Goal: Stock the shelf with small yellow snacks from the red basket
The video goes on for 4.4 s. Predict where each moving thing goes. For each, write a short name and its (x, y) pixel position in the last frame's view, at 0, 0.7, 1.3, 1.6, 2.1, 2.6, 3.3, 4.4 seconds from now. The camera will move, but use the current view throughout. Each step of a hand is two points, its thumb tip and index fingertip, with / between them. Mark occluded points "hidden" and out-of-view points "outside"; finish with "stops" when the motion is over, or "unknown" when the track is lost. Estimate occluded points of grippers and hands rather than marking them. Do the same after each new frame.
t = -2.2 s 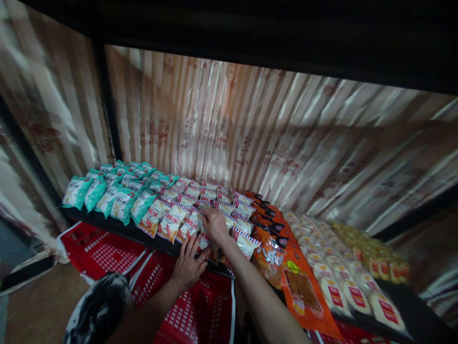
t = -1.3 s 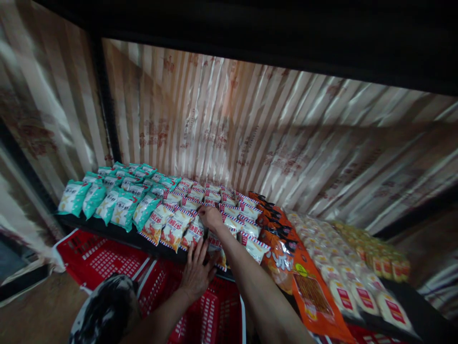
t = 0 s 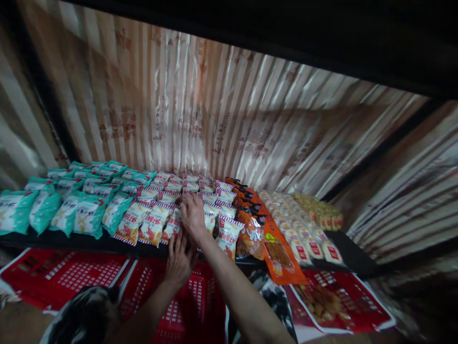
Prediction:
white shrimp snack bag with striped edges: (228, 235) (228, 235) (231, 236) (227, 232) (225, 229) (228, 231) (236, 230) (226, 233)
white shrimp snack bag with striped edges: (205, 224) (197, 227) (194, 229) (195, 228) (195, 228) (195, 229) (197, 229) (198, 234)
left hand: (197, 253)/(198, 242) (199, 255)/(198, 240) (196, 253)/(199, 238) (196, 253)/(200, 238) (197, 254)/(201, 238) (209, 261)/(216, 246) (226, 251)/(224, 236) (231, 252)/(231, 237)
right hand: (184, 205)/(182, 197) (204, 236)/(209, 222) (232, 258)/(237, 241) (226, 253)/(227, 237) (228, 254)/(225, 236) (230, 255)/(226, 237) (244, 257)/(235, 242) (256, 248)/(257, 230)

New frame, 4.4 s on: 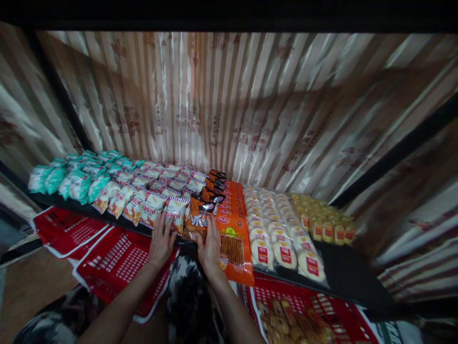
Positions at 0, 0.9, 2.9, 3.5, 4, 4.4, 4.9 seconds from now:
left hand: (175, 232)/(173, 216) (200, 249)/(204, 233) (244, 235)/(241, 224) stops
right hand: (201, 234)/(208, 217) (216, 214)/(219, 208) (235, 209)/(231, 198) (225, 200)/(228, 194) (226, 198)/(231, 193) (232, 196)/(234, 191) (233, 197)/(237, 191)

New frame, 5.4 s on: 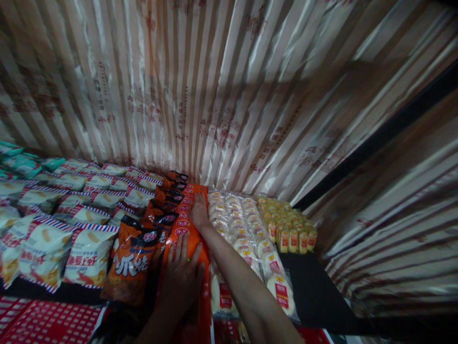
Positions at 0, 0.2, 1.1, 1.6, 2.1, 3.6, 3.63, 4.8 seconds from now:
right hand: (192, 208)/(196, 193) (185, 210)/(187, 197) (177, 213)/(179, 201) (183, 205)/(184, 197) (200, 261)/(203, 242) (220, 248)/(222, 228) (220, 248)/(222, 228) (218, 243)/(218, 226)

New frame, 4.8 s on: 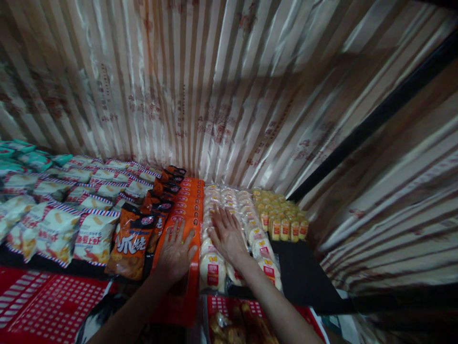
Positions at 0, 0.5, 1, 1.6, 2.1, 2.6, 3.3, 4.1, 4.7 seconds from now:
left hand: (194, 245)/(194, 230) (195, 246)/(194, 233) (194, 246)/(194, 233) (195, 245)/(196, 230) (195, 246)/(193, 231) (194, 245)/(194, 230) (195, 247)/(193, 232) (192, 241)/(193, 229) (198, 258)/(197, 242)
right hand: (211, 229)/(212, 215) (185, 215)/(186, 202) (183, 211)/(188, 203) (184, 211)/(191, 203) (204, 201)/(201, 195) (208, 208)/(202, 204) (200, 207)/(196, 200) (214, 243)/(204, 237) (198, 236)/(197, 226)

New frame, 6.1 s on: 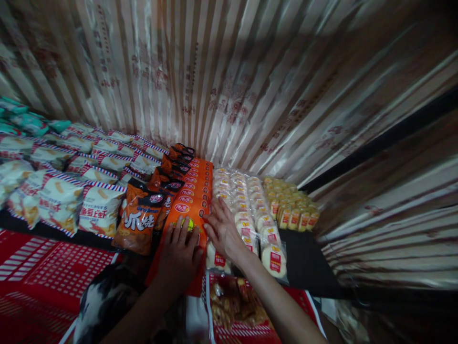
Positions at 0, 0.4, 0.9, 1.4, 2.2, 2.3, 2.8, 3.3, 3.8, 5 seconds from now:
right hand: (207, 225)/(202, 217) (205, 226)/(199, 216) (202, 228)/(197, 222) (204, 225)/(197, 222) (208, 223)/(198, 220) (212, 215)/(202, 210) (208, 195)/(206, 180) (208, 195)/(206, 183) (209, 197)/(206, 185) (202, 184)/(201, 171)

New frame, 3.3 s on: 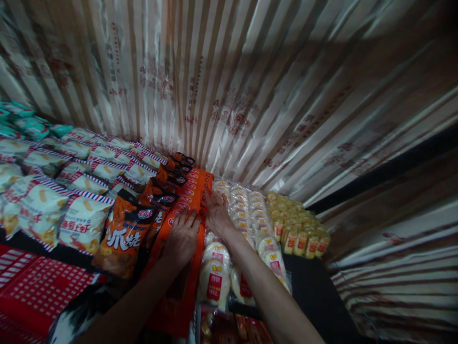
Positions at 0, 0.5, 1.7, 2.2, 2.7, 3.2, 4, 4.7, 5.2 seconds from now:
flat orange spicy strip packet: (172, 269) (172, 269) (175, 266) (175, 264) (175, 263) (174, 261) (174, 259) stops
right hand: (205, 210)/(204, 196) (205, 212)/(203, 198) (198, 197)/(199, 183) (199, 197)/(200, 184) (200, 194)/(200, 181) (197, 193)/(199, 179) (195, 191)/(197, 177) (199, 183)/(202, 173) (231, 189)/(232, 180)

